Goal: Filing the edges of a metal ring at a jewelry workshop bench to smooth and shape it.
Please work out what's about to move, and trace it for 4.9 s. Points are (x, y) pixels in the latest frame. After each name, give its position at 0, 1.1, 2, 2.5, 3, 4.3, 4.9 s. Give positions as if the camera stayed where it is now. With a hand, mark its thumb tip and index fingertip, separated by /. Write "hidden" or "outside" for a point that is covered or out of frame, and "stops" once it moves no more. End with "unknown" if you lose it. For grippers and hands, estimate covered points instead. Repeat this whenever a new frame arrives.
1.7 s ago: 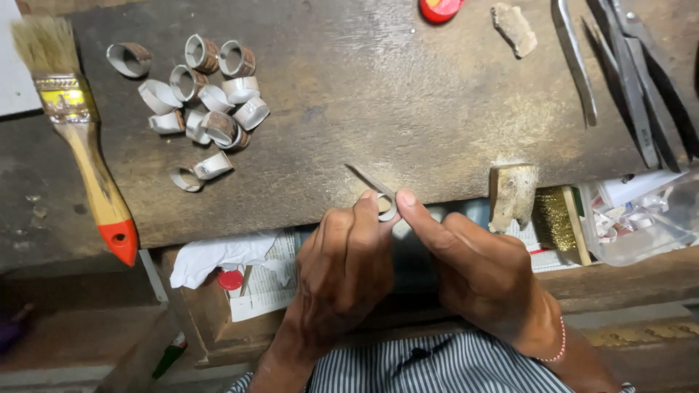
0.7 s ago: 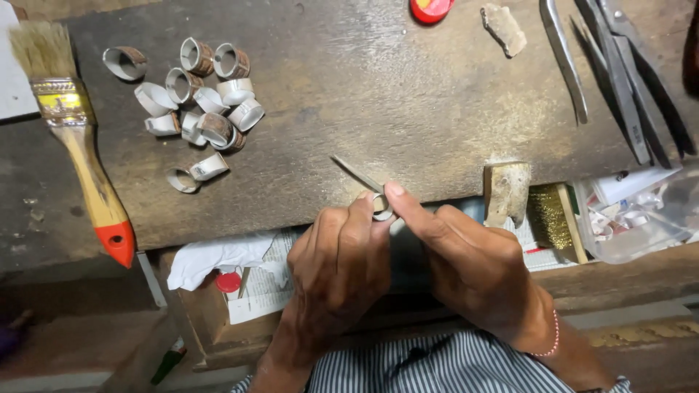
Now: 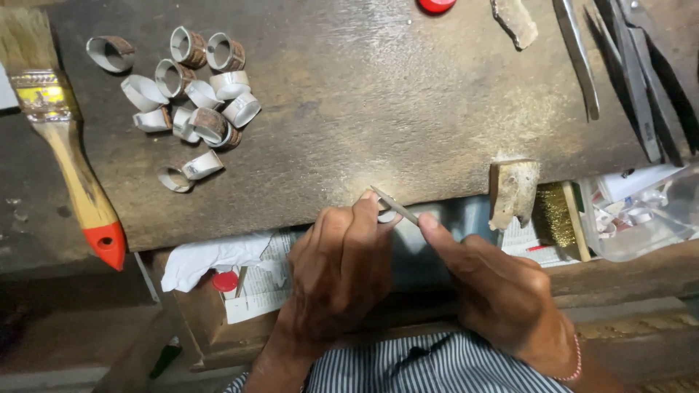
needle file with red handle: (399, 209) (363, 179) (391, 208) (380, 204) (369, 194) (360, 178) (380, 193)
left hand: (390, 222)/(373, 202) (379, 226)/(378, 223) (385, 222)/(367, 204) (381, 226)/(366, 206) (379, 226)/(365, 207) (384, 222)/(384, 229) (386, 218)/(379, 217)
right hand: (451, 259)/(426, 224) (433, 229)/(398, 197) (453, 256)/(420, 225) (447, 254)/(411, 224) (446, 253)/(401, 217) (415, 236)/(394, 194) (451, 246)/(411, 213)

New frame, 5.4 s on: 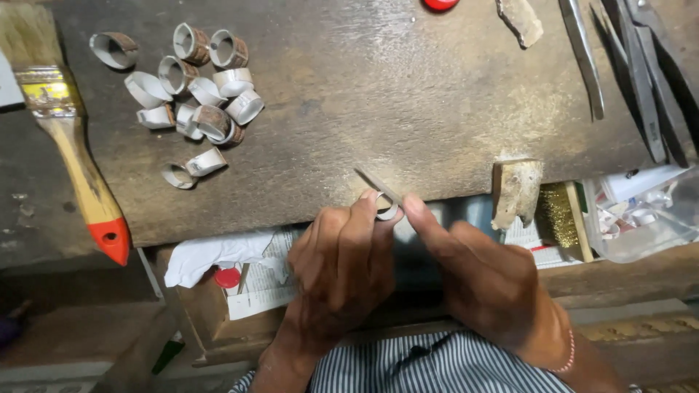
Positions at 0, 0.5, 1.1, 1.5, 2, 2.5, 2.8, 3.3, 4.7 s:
needle file with red handle: (383, 191) (374, 179) (361, 175) (370, 179) (362, 177) (368, 180) (379, 184) (373, 183) (389, 195)
right hand: (453, 245)/(414, 212) (436, 237)/(407, 201) (421, 237)/(402, 190) (439, 236)/(408, 200) (426, 234)/(400, 196) (415, 245)/(402, 197) (438, 235)/(417, 200) (433, 239)/(410, 206) (444, 251)/(421, 215)

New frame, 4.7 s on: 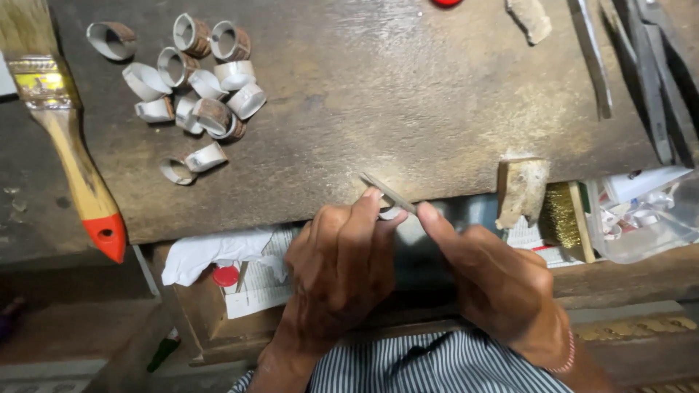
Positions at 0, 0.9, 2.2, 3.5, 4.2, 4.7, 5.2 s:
needle file with red handle: (393, 196) (375, 184) (392, 202) (392, 195) (383, 188) (398, 202) (375, 176)
left hand: (399, 217)/(382, 212) (386, 214)/(393, 216) (392, 216)/(378, 212) (392, 214)/(389, 216) (388, 216)/(382, 219) (386, 219)/(374, 207) (388, 214)/(369, 202)
right hand: (448, 254)/(425, 218) (421, 241)/(409, 194) (457, 252)/(422, 219) (449, 244)/(424, 213) (439, 240)/(415, 210) (446, 260)/(421, 224) (434, 232)/(407, 198)

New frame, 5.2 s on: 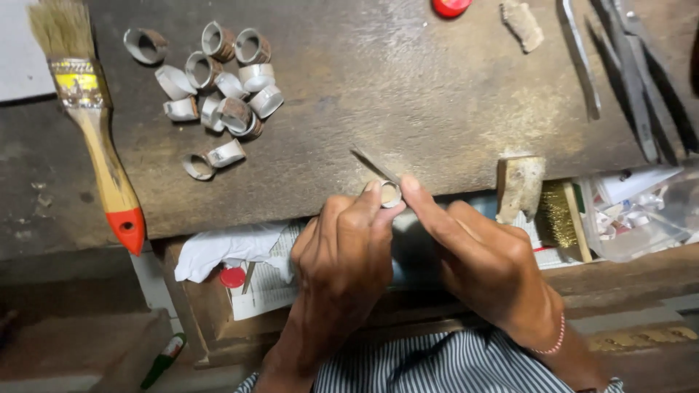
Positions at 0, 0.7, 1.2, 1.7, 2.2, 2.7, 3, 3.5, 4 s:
silver metal ring: (389, 194) (424, 228) (421, 227) (417, 232) (417, 232) (418, 237) stops
needle file with red handle: (381, 170) (411, 203) (412, 203) (407, 214) (402, 216) (398, 202) (390, 200) stops
left hand: (394, 203)/(377, 192) (431, 243)/(414, 217) (427, 244)/(414, 215) (423, 246)/(418, 228) (418, 244)/(419, 227) (437, 259)/(412, 241) (435, 257)/(413, 243) (435, 263)/(420, 242) (436, 263)/(408, 240)
right hand: (437, 223)/(411, 191) (441, 232)/(440, 214) (441, 230)/(442, 213) (439, 238)/(439, 218) (438, 240)/(436, 222) (436, 232)/(438, 211) (425, 228)/(421, 203) (431, 224)/(420, 208) (422, 231)/(416, 208)

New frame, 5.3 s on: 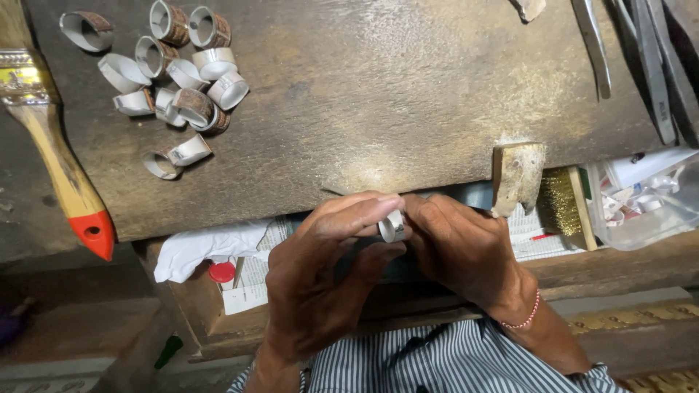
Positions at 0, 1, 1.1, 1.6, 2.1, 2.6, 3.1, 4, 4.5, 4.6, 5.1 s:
silver metal ring: (392, 226) (387, 225) (385, 223) (390, 239) (392, 238) (395, 226) (393, 223) (369, 222) (376, 219) stops
needle file with red handle: (334, 192) (399, 211) (399, 209) (395, 210) hidden hidden hidden (383, 198) (398, 199) (393, 191) (377, 178)
left hand: (393, 252)/(387, 208) (392, 246)/(371, 210) (394, 246)/(381, 206) (408, 256)/(381, 243) (411, 262)/(387, 240) (397, 249)/(390, 229) (395, 249)/(388, 227) (384, 236)/(353, 226) (386, 235)/(365, 206) (390, 240)/(368, 206) (394, 242)/(371, 207)
right hand: (406, 219)/(403, 208) (410, 213)/(412, 216) (411, 214)/(414, 222) (406, 218)/(418, 230) (403, 220)/(398, 211) (407, 216)/(401, 209) (400, 224)/(400, 211) (415, 220)/(408, 202) (429, 227)/(426, 195) (430, 230)/(431, 190) (421, 247)/(412, 191)

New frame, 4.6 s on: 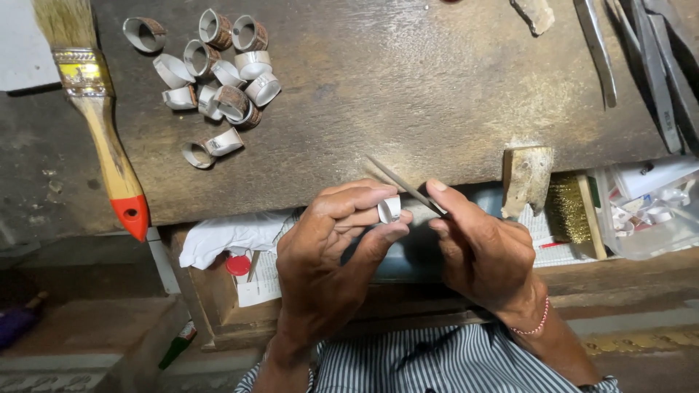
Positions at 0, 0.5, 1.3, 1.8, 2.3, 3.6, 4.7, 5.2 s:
silver metal ring: (389, 209) (393, 209) (392, 206) (400, 190) (395, 189) (400, 185) stops
needle file with red handle: (406, 188) (391, 174) (386, 176) (404, 160) (402, 163) (401, 166) (410, 187) (393, 165)
left hand: (402, 229)/(383, 197) (407, 231)/(386, 197) (399, 218)/(386, 195) (396, 199)/(402, 198) (399, 194)/(393, 204) (409, 192)/(393, 190) (403, 195)/(392, 177) (409, 195)/(389, 178)
right hand: (440, 225)/(442, 188) (431, 240)/(424, 187) (433, 219)/(421, 189) (447, 222)/(434, 186) (449, 232)/(433, 187) (458, 224)/(431, 188) (454, 247)/(438, 207) (461, 228)/(426, 191)

